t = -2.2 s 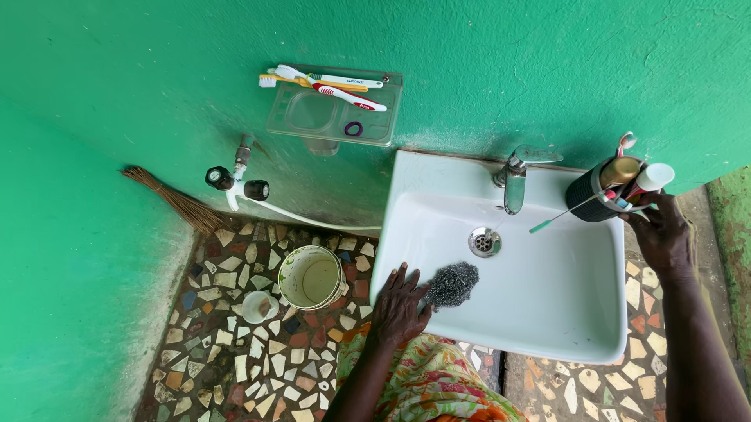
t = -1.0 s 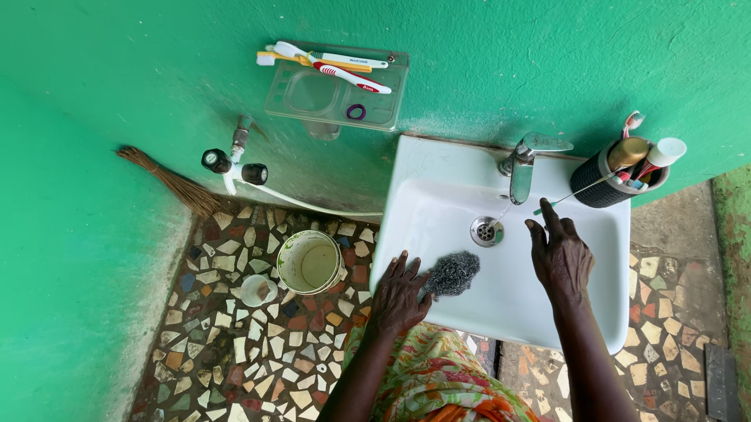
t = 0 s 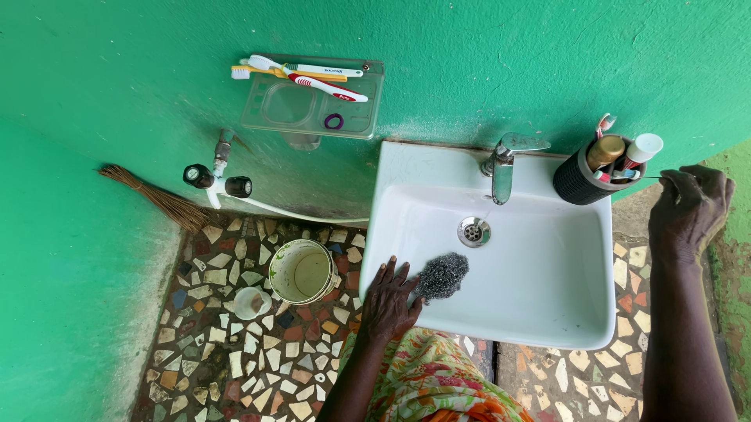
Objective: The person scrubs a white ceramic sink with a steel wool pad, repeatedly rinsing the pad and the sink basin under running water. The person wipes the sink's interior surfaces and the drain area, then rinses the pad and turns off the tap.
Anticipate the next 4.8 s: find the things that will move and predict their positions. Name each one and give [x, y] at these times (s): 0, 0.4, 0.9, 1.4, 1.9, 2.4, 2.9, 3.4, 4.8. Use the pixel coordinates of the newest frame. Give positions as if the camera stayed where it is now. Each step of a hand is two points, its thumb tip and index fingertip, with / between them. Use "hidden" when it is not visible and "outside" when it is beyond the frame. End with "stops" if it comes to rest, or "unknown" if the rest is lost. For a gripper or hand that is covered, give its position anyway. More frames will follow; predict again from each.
left hand: [420, 298]/[416, 277] [421, 296]/[417, 277] [421, 295]/[415, 278] [420, 294]/[413, 276] [419, 292]/[412, 275] [419, 290]/[412, 272] [403, 274]/[399, 256] [399, 270]/[391, 241] [379, 268]/[373, 234]
right hand: [669, 191]/[665, 187] [645, 204]/[637, 203] [522, 194]/[509, 187] [470, 194]/[468, 194] [367, 195]/[376, 159] [429, 190]/[457, 158] [497, 208]/[490, 198] [436, 168]/[428, 163] [429, 168]/[420, 164]

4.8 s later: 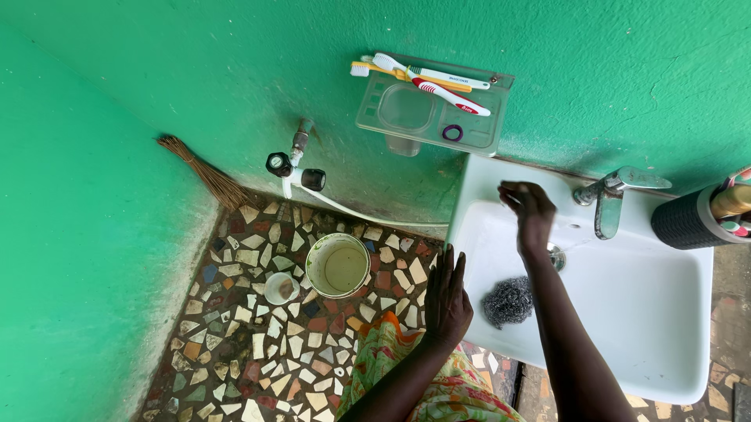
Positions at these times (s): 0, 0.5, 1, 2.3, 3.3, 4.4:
left hand: [457, 286]/[459, 251] [448, 290]/[451, 248] [448, 289]/[450, 248] [450, 289]/[454, 247] [482, 297]/[482, 271] [479, 299]/[481, 274]
right hand: [524, 191]/[512, 185] [470, 211]/[489, 177] [577, 246]/[584, 231] [537, 230]/[557, 203] [491, 209]/[506, 174] [575, 241]/[570, 236]

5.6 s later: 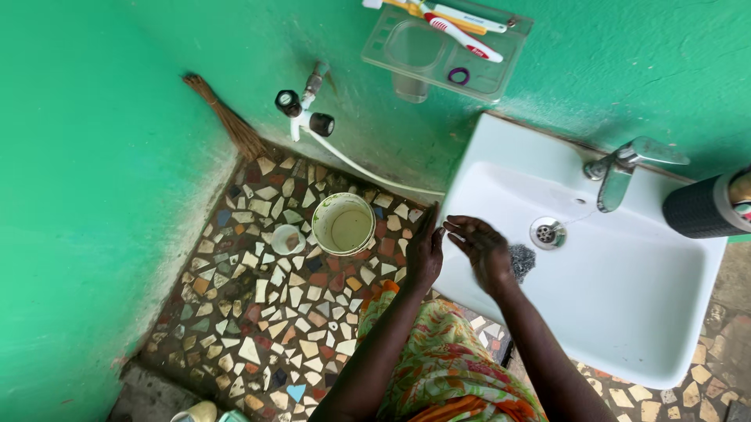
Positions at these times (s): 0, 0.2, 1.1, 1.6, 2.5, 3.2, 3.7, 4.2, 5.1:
left hand: [442, 230]/[438, 205] [440, 237]/[430, 221] [458, 200]/[465, 160] [447, 225]/[460, 196] [449, 234]/[465, 204] [447, 235]/[461, 212] stops
right hand: [476, 230]/[466, 218] [420, 270]/[416, 238] [469, 305]/[469, 280] [582, 212]/[578, 206] [540, 184]/[570, 156] [635, 203]/[634, 193] [600, 247]/[643, 225] [491, 294]/[508, 268] [587, 216]/[572, 210]

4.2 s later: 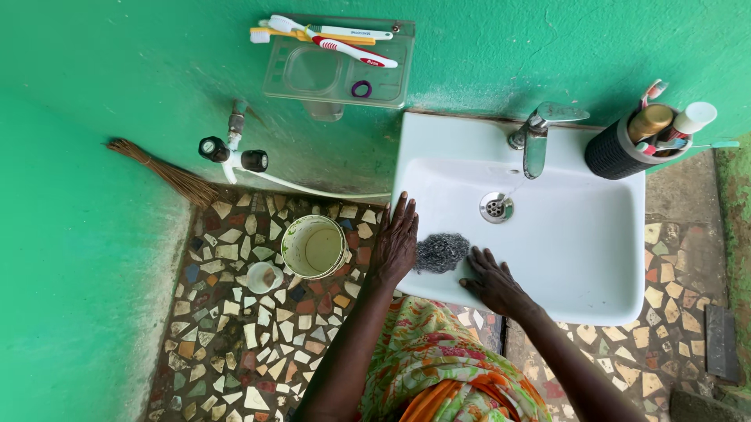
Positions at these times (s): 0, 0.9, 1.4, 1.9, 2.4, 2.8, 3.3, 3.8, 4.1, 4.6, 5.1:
left hand: [407, 236]/[415, 211] [408, 235]/[414, 213] [408, 223]/[414, 203] [404, 235]/[414, 221] [404, 232]/[416, 219] [404, 233]/[417, 220] [404, 226]/[414, 206] [406, 221]/[411, 200] [406, 223]/[415, 205] [403, 225]/[415, 207] [393, 229]/[410, 201]
right hand: [463, 279]/[472, 251] [525, 184]/[511, 182] [426, 289]/[417, 274] [505, 307]/[506, 287] [578, 303]/[575, 284] [501, 289]/[496, 278] [510, 178]/[502, 176] [452, 139]/[467, 110] [393, 159]/[393, 127] [488, 185]/[500, 152] [456, 197]/[447, 185]

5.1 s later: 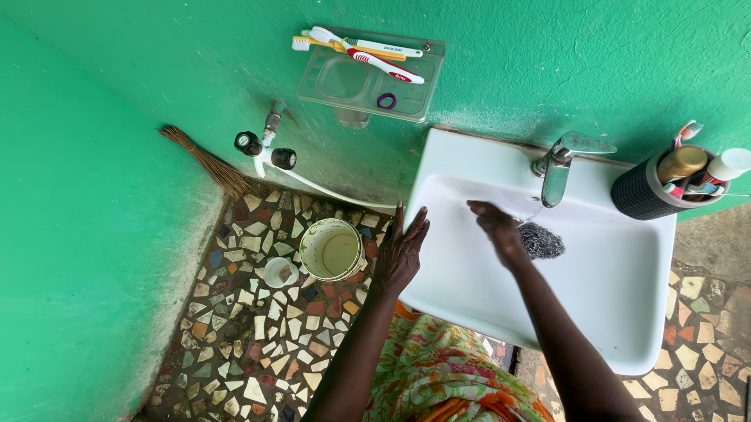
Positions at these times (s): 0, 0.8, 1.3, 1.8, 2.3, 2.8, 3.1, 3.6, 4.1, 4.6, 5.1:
steel wool pad: [537, 241] [503, 252] [531, 297] [543, 308] [464, 288] [545, 234] [519, 221] [513, 274] [471, 294] [542, 283] [542, 283]
left hand: [406, 244]/[427, 219] [407, 244]/[423, 221] [410, 247]/[423, 232] [454, 303]/[441, 274] [453, 310]/[444, 287] [431, 266]/[432, 248] [430, 265]/[432, 248] [432, 266]/[434, 240] [432, 266]/[432, 248] stops
right hand: [475, 220]/[467, 207] [497, 271]/[508, 236] [536, 311]/[543, 284] [550, 325]/[562, 303] [471, 301]/[478, 280] [544, 255]/[569, 231] [500, 229]/[547, 220] [523, 301]/[528, 269] [475, 308]/[487, 288] [579, 192]/[590, 170] [567, 148]/[612, 131]

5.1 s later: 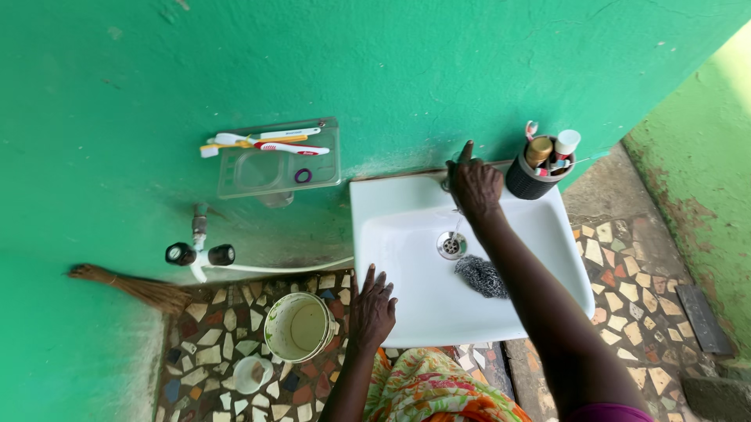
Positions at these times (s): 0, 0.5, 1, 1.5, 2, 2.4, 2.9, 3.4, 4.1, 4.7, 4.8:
steel wool pad: [482, 277] [482, 277] [412, 308] [406, 311] [479, 258] [444, 317] [479, 305] [517, 266] [445, 299] [407, 321] [431, 311]
left hand: [394, 299]/[389, 287] [392, 299]/[388, 287] [393, 292]/[385, 283] [385, 291]/[376, 275] [390, 300]/[381, 282] [395, 302]/[388, 286] [396, 300]/[388, 288] [393, 298]/[389, 289] [398, 303]/[386, 287] [390, 306]/[386, 295] [389, 307]/[386, 295]
right hand: [450, 165]/[474, 142] [482, 211]/[487, 211] [410, 316]/[399, 307] [408, 320]/[391, 313] [487, 283]/[470, 254] [446, 322]/[440, 311] [478, 312]/[473, 301] [533, 285]/[515, 258] [456, 318]/[439, 298] [418, 336]/[404, 314] [446, 323]/[433, 302]

